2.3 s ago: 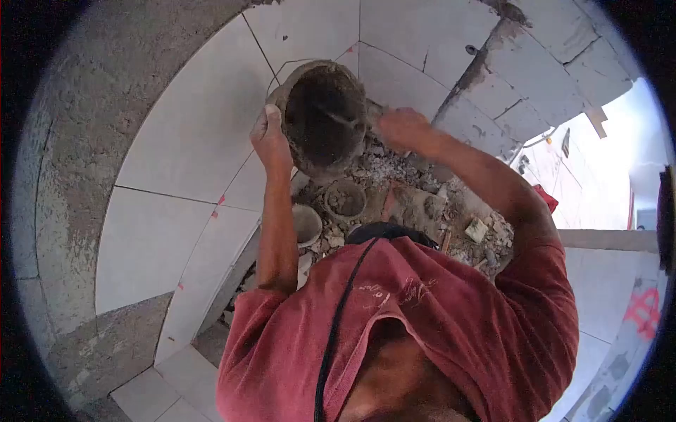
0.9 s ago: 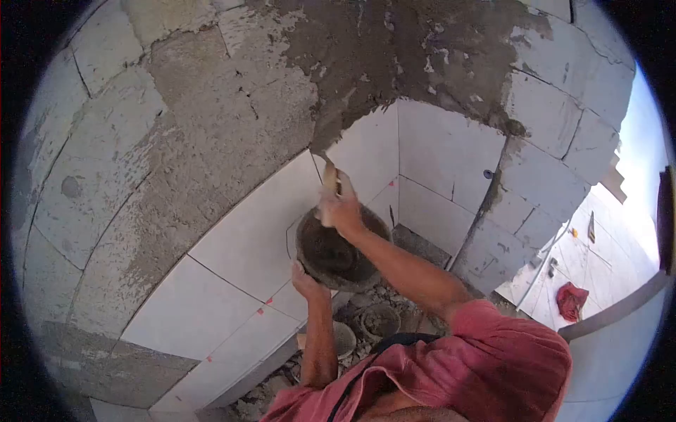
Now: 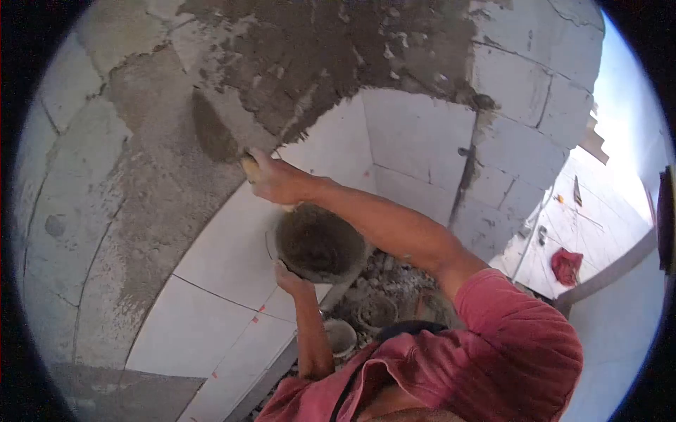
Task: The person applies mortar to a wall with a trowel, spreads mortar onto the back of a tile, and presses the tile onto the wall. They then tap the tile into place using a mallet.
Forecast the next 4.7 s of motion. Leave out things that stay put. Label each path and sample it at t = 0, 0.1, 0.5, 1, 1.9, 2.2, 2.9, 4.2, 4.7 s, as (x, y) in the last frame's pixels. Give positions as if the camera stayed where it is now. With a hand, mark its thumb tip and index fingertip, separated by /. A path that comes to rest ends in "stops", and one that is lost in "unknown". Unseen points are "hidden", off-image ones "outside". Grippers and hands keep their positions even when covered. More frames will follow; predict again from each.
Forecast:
mortar-caked bucket with wire handle: (319, 244) (322, 243) (342, 249) (344, 255) (341, 237) (342, 229) (348, 233) (313, 280) (323, 271)
wooden-handled trowel: (227, 142) (261, 178) (364, 260) (383, 244) (371, 259) (364, 254) (358, 263) (220, 44) (228, 111)
left hand: (277, 259)/(286, 247) (279, 256)/(286, 243) (297, 258)/(305, 251) (294, 257)/(304, 252) (291, 232)/(302, 230) (294, 229)/(306, 233) (310, 232)/(316, 235) (268, 298)/(276, 287) (276, 284)/(287, 274)
right hand: (256, 192)/(250, 156) (300, 220)/(297, 188) (384, 263)/(376, 269) (403, 264)/(400, 244) (387, 262)/(390, 261) (380, 259)/(382, 263) (379, 267)/(377, 257) (218, 90)/(210, 75) (244, 145)/(235, 128)

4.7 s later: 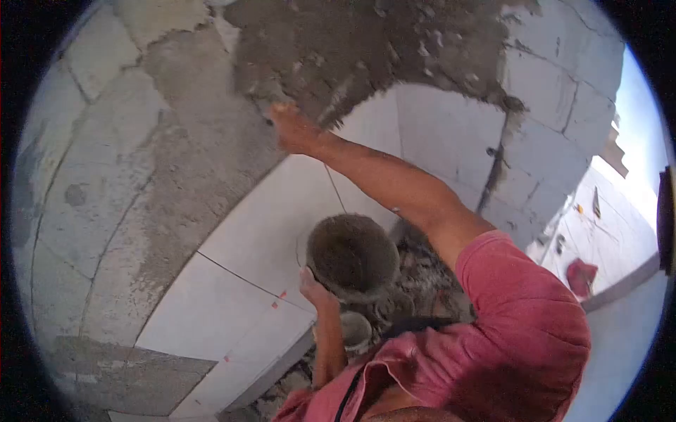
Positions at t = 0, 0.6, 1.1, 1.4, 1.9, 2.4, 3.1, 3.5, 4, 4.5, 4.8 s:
mortar-caked bucket with wire handle: (352, 257) (376, 233) (376, 241) (381, 252) (376, 237) (372, 233) (385, 227) (364, 233) (343, 279) stops
wooden-handled trowel: (268, 93) (402, 244) (387, 265) (403, 249) (403, 260) (403, 241) (384, 255) (375, 223) (356, 98) (358, 67) (365, 8)
left hand: (303, 268)/(315, 259) (328, 238)/(337, 233) (329, 236)/(340, 236) (337, 244)/(348, 245) (329, 239)/(340, 235) (327, 227)/(339, 232) (338, 221)/(347, 219) (313, 239)/(325, 230) (297, 297)/(306, 285) stops
right hand: (283, 127)/(275, 110) (427, 258)/(418, 260) (413, 277)/(410, 265) (419, 260)/(424, 251) (421, 265)/(425, 273) (430, 257)/(425, 242) (411, 278)/(405, 273) (412, 259)/(399, 252) (340, 127)/(350, 108) (339, 89)/(357, 78) (347, 26)/(367, 19)

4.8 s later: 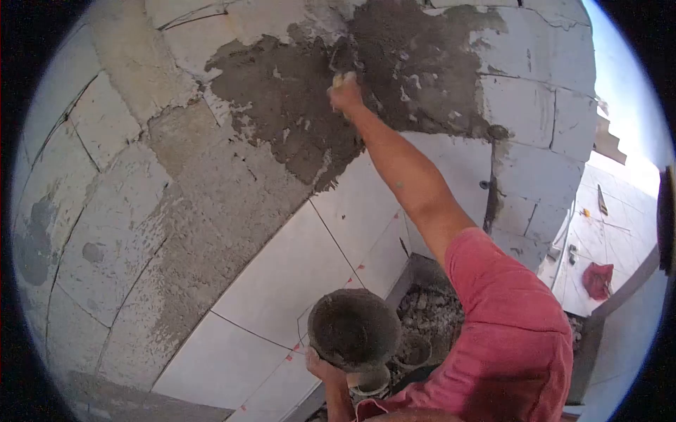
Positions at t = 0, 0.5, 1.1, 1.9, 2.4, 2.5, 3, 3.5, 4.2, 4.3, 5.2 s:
mortar-caked bucket with wire handle: (354, 329) (349, 331) (348, 344) (345, 338) (347, 338) (347, 337) (345, 342) (341, 339) (340, 310) (345, 306) (338, 298)
wooden-handled trowel: (341, 65) (360, 110) (368, 142) (307, 190) (318, 160) (300, 149) (281, 206) (263, 202) (370, 301) (358, 296) (373, 305)
left hand: (310, 347)/(316, 338) (306, 348)/(315, 340) (302, 363)/(312, 354) (299, 357)/(309, 347) (303, 353)/(309, 342) (303, 354)/(310, 343) (303, 353)/(313, 342) (298, 354)/(305, 341) (297, 317)/(307, 313) (300, 314)/(310, 311) (291, 307)/(303, 303)
right hand: (327, 87)/(346, 76) (359, 137)/(365, 119) (360, 170)/(372, 161) (306, 242)/(316, 218) (312, 194)/(321, 175) (292, 186)/(295, 169) (265, 243)/(276, 219) (263, 231)/(270, 212) (399, 310)/(400, 294) (388, 310)/(385, 293) (396, 309)/(400, 301)

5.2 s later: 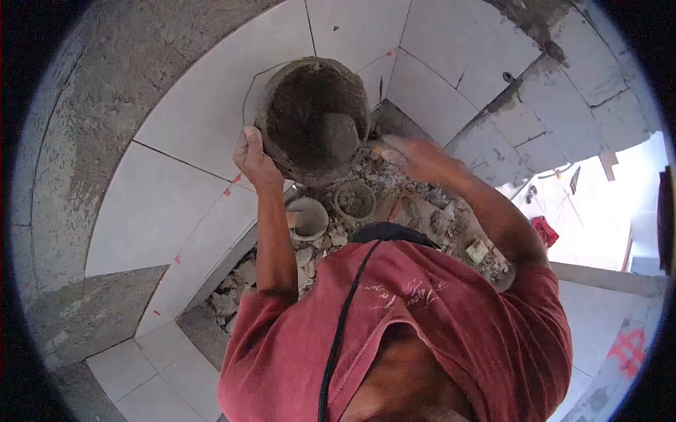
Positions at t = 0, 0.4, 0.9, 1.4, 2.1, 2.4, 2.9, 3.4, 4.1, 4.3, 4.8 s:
mortar-caked bucket with wire handle: (313, 120) (341, 120) (321, 136) (295, 208) (277, 212) (300, 183) (379, 160) (470, 157) (501, 155) (504, 159) (511, 164)
wooden-handled trowel: (354, 141) (375, 138) (361, 106) (350, 16) (370, 17) (389, 68) (413, 173) (482, 176) (498, 190) (518, 175) (506, 186)
left hand: (244, 125)/(260, 121) (316, 111)/(322, 125) (255, 148)/(267, 132) (245, 234)/(252, 224) (227, 242)/(234, 230) (244, 204)/(255, 191) (330, 143)/(334, 146) (438, 131)/(441, 134) (478, 122)/(474, 134) (486, 125)/(482, 137) (495, 129)/(492, 132)
right hand: (384, 155)/(389, 147) (393, 164)/(379, 141) (400, 144)/(389, 137) (367, 47)/(377, 29) (412, 48)/(404, 30) (424, 103)/(430, 77) (440, 211)/(443, 186) (485, 190)/(475, 185) (506, 210)/(499, 207) (525, 205)/(525, 194) (512, 206)/(516, 192)

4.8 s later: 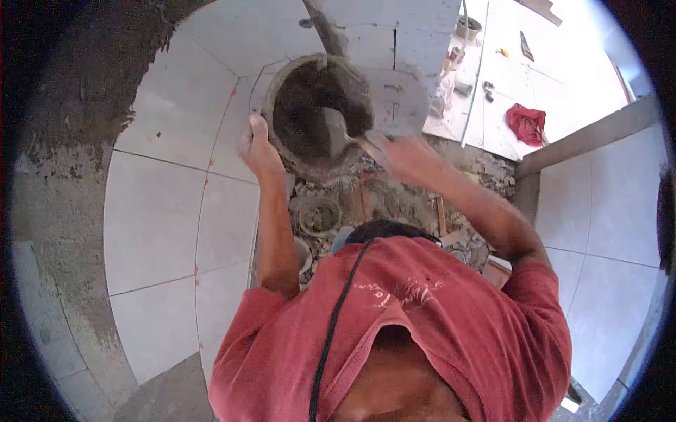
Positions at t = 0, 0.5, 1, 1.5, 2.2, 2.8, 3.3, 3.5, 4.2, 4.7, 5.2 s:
mortar-caked bucket with wire handle: (320, 116) (315, 116) (328, 131) (274, 139) (233, 196) (219, 179) (219, 182) (212, 182) (233, 206) (257, 185) (324, 176)
wooden-handled trowel: (346, 137) (354, 133) (353, 155) (294, 163) (137, 85) (158, 59) (151, 55) (164, 82) (180, 69) (281, 174) (362, 181)
left hand: (252, 117)/(265, 115) (248, 129)/(263, 133) (277, 118)/(287, 129) (212, 160)/(222, 153) (187, 218)/(198, 210) (174, 201)/(184, 194) (176, 201)/(186, 196) (169, 203)/(180, 196) (193, 225)/(201, 221) (226, 192)/(236, 194) (300, 175)/(302, 183)
right hand: (375, 150)/(370, 130) (388, 160)/(392, 154) (386, 170)/(366, 148) (340, 185)/(334, 177) (156, 111)/(152, 92) (174, 86)/(170, 68) (166, 84)/(165, 66) (186, 105)/(178, 91) (182, 100)/(187, 90) (302, 175)/(304, 170) (379, 189)/(379, 192)

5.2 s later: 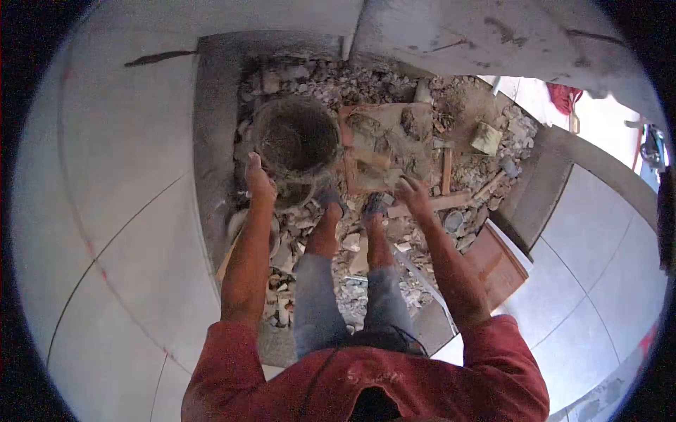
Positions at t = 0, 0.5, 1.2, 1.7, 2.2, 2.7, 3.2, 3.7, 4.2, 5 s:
mortar-caked bucket with wire handle: (295, 139) (308, 78) (325, 82) (325, 82) (325, 82) (325, 82) hidden hidden hidden hidden
large tile with mortar on its back: (387, 146) (387, 146) (383, 147) (386, 143) (387, 150) (418, 195) (434, 337) outside hidden hidden
left hand: (253, 153)/(257, 158) (287, 96)/(291, 97) (352, 152)/(341, 151) (339, 146)/(330, 146) (337, 144)/(337, 147) (359, 178)/(358, 180) (258, 395)/(261, 380) unknown
right hand: (401, 181)/(396, 179) (425, 215)/(427, 211) (429, 152)/(434, 148) (431, 150)/(435, 149) (435, 153)/(438, 153) (477, 215)/(472, 213) (553, 255)/(544, 239) unknown

